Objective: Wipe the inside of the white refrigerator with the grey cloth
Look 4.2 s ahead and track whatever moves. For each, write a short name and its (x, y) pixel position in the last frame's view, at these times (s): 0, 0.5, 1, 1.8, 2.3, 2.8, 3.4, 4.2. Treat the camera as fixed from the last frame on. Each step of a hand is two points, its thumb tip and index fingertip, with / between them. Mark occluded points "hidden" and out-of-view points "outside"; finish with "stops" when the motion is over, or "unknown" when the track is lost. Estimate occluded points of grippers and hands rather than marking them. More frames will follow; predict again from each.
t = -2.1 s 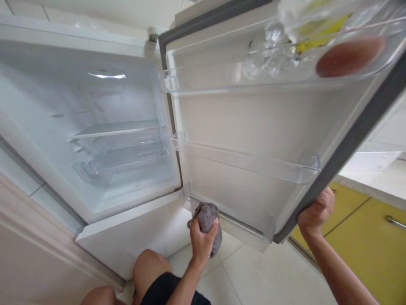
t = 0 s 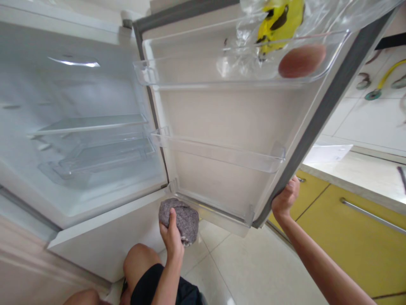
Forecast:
grey cloth: (180, 220) (139, 184) (181, 183) (232, 211) (224, 200) (186, 187) (190, 191) (226, 207)
left hand: (172, 206)/(169, 207) (139, 187)/(124, 184) (195, 180)/(188, 179) (252, 218)/(244, 214) (223, 187)/(218, 187) (180, 181)/(180, 176) (193, 202)/(189, 183) (228, 204)/(228, 194)
right hand: (293, 182)/(282, 176) (293, 183)/(281, 185) (294, 183)/(281, 180) (291, 181)/(282, 174) (291, 180)/(280, 175) (292, 182)/(281, 178) stops

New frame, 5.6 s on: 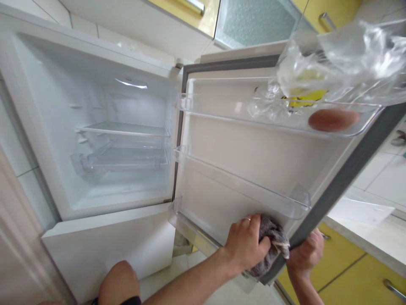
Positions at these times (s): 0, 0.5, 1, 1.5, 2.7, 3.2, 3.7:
grey cloth: (266, 246) (172, 207) (179, 241) (244, 297) (179, 290) (169, 296) outside
left hand: (265, 237)/(262, 220) (166, 207)/(153, 199) (178, 227)/(174, 221) (252, 304)/(245, 274) (172, 295)/(170, 266) outside/(166, 301) outside/(165, 288)
right hand: (313, 233)/(298, 230) (314, 235)/(306, 244) (313, 232)/(306, 239) (312, 228)/(303, 231) (297, 242)/(309, 235) outside/(204, 250) outside/(196, 268)

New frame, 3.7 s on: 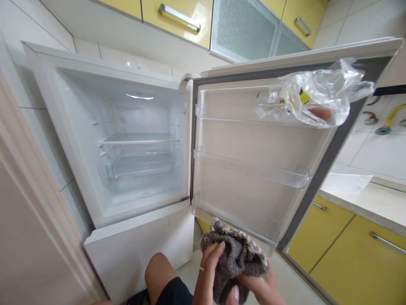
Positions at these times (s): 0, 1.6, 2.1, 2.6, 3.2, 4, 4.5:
grey cloth: (233, 258) (183, 263) (194, 250) (230, 237) (294, 205) (229, 178) (197, 174)
left hand: (223, 280)/(219, 246) (183, 259)/(164, 256) unknown
right hand: (234, 266)/(234, 234) (216, 295)/(212, 250) (194, 280)/(208, 232) (230, 244)/(242, 214) (301, 201)/(315, 196) (238, 177)/(235, 172) (201, 168)/(206, 166)

